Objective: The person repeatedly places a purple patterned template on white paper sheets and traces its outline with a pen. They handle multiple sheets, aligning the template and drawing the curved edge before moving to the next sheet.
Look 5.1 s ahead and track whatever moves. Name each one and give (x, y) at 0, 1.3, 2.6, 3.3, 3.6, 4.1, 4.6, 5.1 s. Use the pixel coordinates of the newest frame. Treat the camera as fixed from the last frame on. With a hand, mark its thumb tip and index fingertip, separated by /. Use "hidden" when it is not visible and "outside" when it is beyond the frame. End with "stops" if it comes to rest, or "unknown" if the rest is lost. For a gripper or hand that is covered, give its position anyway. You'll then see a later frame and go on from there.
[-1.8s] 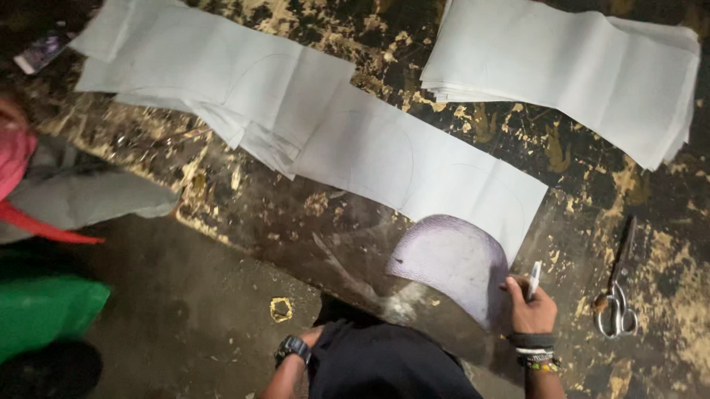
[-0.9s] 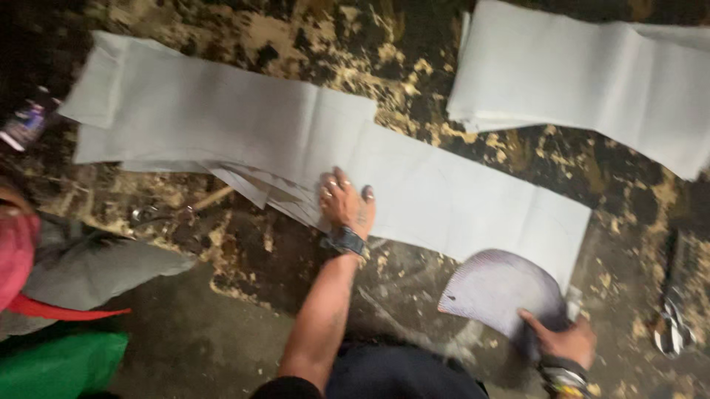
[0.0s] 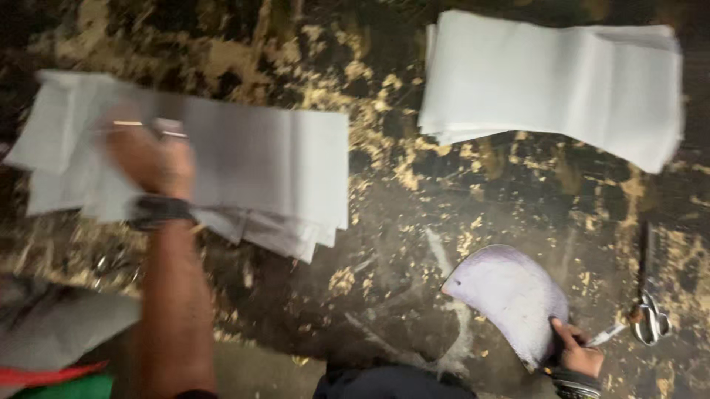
purple curved template: (510, 297) (561, 294) (474, 267) (488, 282) (423, 257) (410, 257) stops
white pen: (601, 337) (641, 354) (583, 266) (612, 345) (534, 313) (492, 306) stops
white paper sheet: (227, 166) (243, 190) stops
white paper sheet: (555, 83) (467, 221) (439, 253) (469, 256) (477, 250) stops
left hand: (172, 131)/(140, 122) (375, 320)/(371, 322) (326, 300)/(317, 298) (500, 319)/(476, 281) (449, 298)/(412, 268) (444, 297)/(412, 268) stops
right hand: (555, 317)/(558, 325) (617, 332)/(599, 316) (559, 282)/(569, 273) (589, 309)/(575, 301) (512, 302)/(515, 281) (468, 305)/(470, 277) stops

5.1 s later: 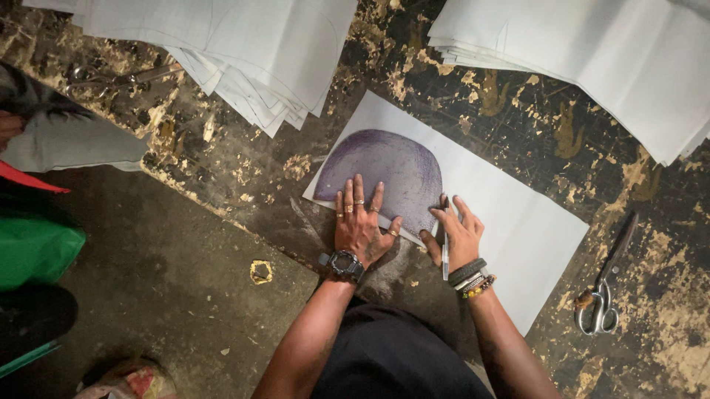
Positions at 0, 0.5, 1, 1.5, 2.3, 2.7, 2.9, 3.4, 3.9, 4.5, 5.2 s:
white pen: (445, 239) (448, 242) (446, 251) (477, 226) (453, 205) (446, 152) (425, 132) (369, 143) (360, 188) (345, 192) (448, 175)
left hand: (398, 218)/(380, 181) (398, 218)/(380, 181) (399, 219)/(381, 182) (400, 219)/(382, 181) (401, 220)/(381, 181) (403, 219)/(384, 182) (403, 219)/(385, 182) (402, 219)/(384, 184) (400, 220)/(385, 188) (397, 219)/(385, 187) (371, 188)/(381, 178)
right hand: (424, 234)/(433, 210) (434, 235)/(434, 215) (449, 220)/(442, 214) (451, 234)/(451, 240) (435, 220)/(445, 226) (440, 165)/(449, 166) (419, 140)/(428, 139) (353, 145)/(360, 139) (335, 201)/(331, 200) (333, 204)/(325, 196) (424, 178)/(420, 174)

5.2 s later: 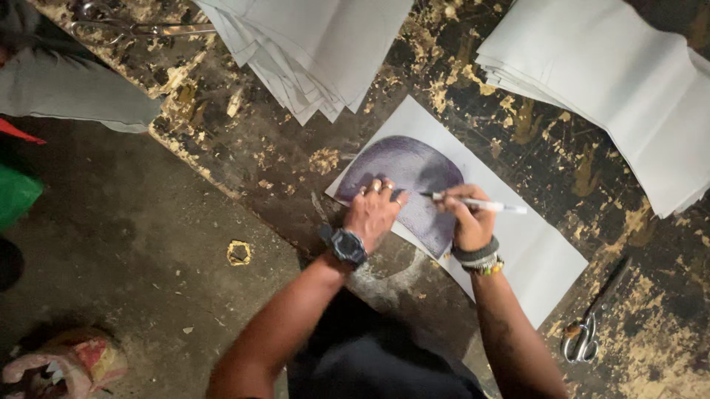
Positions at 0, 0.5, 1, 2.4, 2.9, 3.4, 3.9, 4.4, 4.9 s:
purple curved template: (404, 186) (409, 184) (412, 182) (410, 180) (411, 181) (442, 216) (477, 272) (462, 251) (468, 244)
white pen: (475, 203) (400, 221) (378, 214) (477, 250) (475, 234) (496, 243) (497, 291) (498, 286) (503, 304)
white paper sheet: (464, 204) (464, 204) (464, 204) (464, 204) (464, 204) (464, 204) (456, 224) (443, 182) (443, 182)
left hand: (387, 200)/(398, 191) (384, 186)/(399, 160) (384, 192)/(404, 147) (387, 197)/(404, 147) (388, 198)/(405, 148) (420, 235)/(421, 198) (376, 188)/(358, 173) (422, 192)/(406, 155) (472, 282)/(469, 243)
right hand: (449, 202)/(446, 197) (377, 220)/(379, 214) (355, 206)/(360, 202) (457, 244)/(456, 250) (458, 229)/(459, 241) (493, 238)/(492, 220) (478, 285)/(506, 274) (476, 280)/(506, 270) (488, 294)/(504, 288)

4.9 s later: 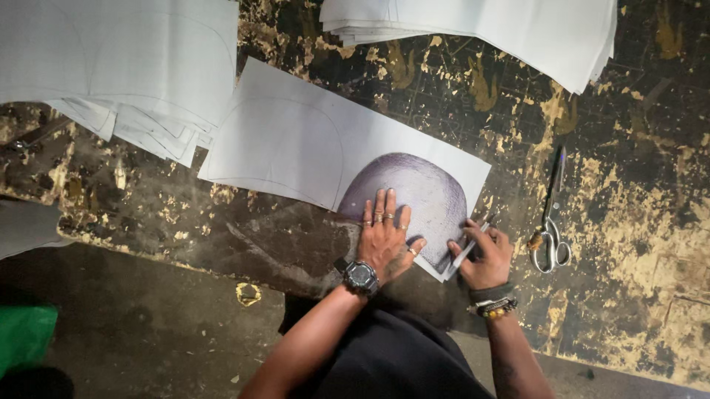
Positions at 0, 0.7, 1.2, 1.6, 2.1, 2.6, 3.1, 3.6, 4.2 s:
white pen: (468, 248) (469, 255) (470, 254) (470, 253) (469, 255) (469, 257) (469, 259) (470, 260) (398, 188)
right hand: (450, 244)/(464, 231) (450, 254)/(465, 235) (452, 252)/(466, 234) (452, 252)/(466, 233) (453, 252)/(466, 233) (453, 254)/(465, 234) (455, 256)/(467, 236) (455, 257)/(468, 238) (384, 194)/(381, 192)

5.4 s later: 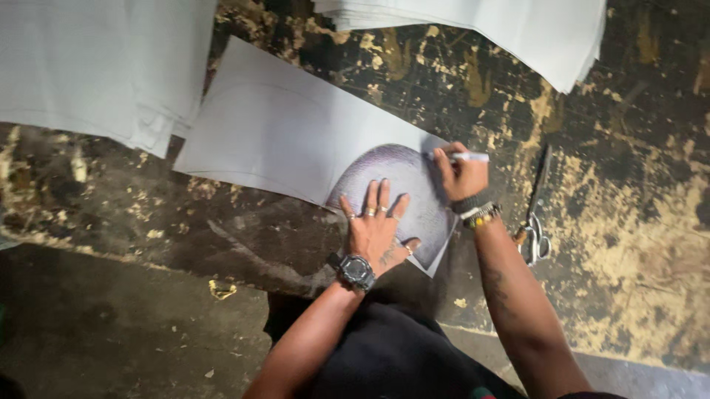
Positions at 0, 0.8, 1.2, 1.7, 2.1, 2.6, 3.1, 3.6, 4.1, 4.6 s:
white pen: (457, 156) (457, 283) (394, 242) (380, 234) (371, 233) (448, 256) (441, 244) (391, 221) (460, 260) (459, 258)
left hand: (416, 243)/(404, 196) (399, 225)/(406, 193) (380, 193)/(404, 185) (378, 193)/(417, 168) (380, 194)/(416, 168) (368, 204)/(415, 166) (368, 202)/(416, 166) (374, 195)/(416, 165) (367, 202)/(414, 166) (367, 201)/(413, 165)
right hand: (437, 151)/(440, 158) (424, 273)/(424, 268) (372, 238)/(371, 231) (361, 227)/(352, 215) (354, 229)/(348, 217) (428, 252)/(425, 248) (420, 242)/(417, 240) (374, 222)/(369, 216) (437, 261)/(441, 265) (438, 262)/(444, 267)

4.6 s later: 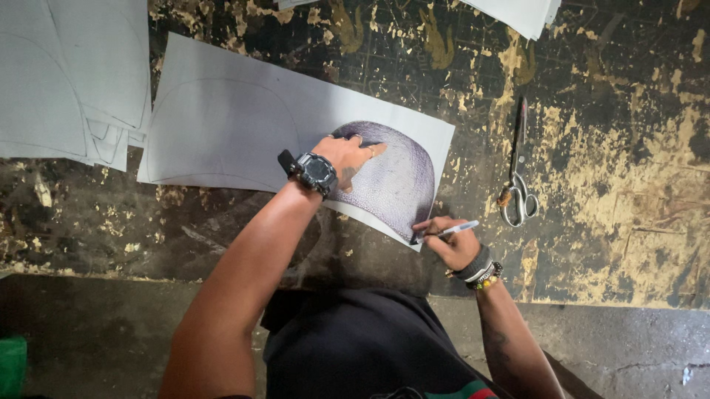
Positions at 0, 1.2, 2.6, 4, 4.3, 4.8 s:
purple curved template: (378, 175) (384, 251) stops
white pen: (447, 232) (474, 225) (472, 213) (459, 204) stops
white paper sheet: (295, 134) (315, 151) (15, 94) outside stops
white paper sheet: (510, 11) (510, 11) (510, 11) outside outside outside
left hand: (344, 189)/(385, 144) (217, 122)/(155, 106) outside (282, 1)/outside (289, 6)/(284, 7) (286, 114)/(279, 124)
right hand: (427, 238)/(433, 242) (458, 212)/(470, 196) (461, 205)/(474, 200) (447, 200)/(465, 189) stops

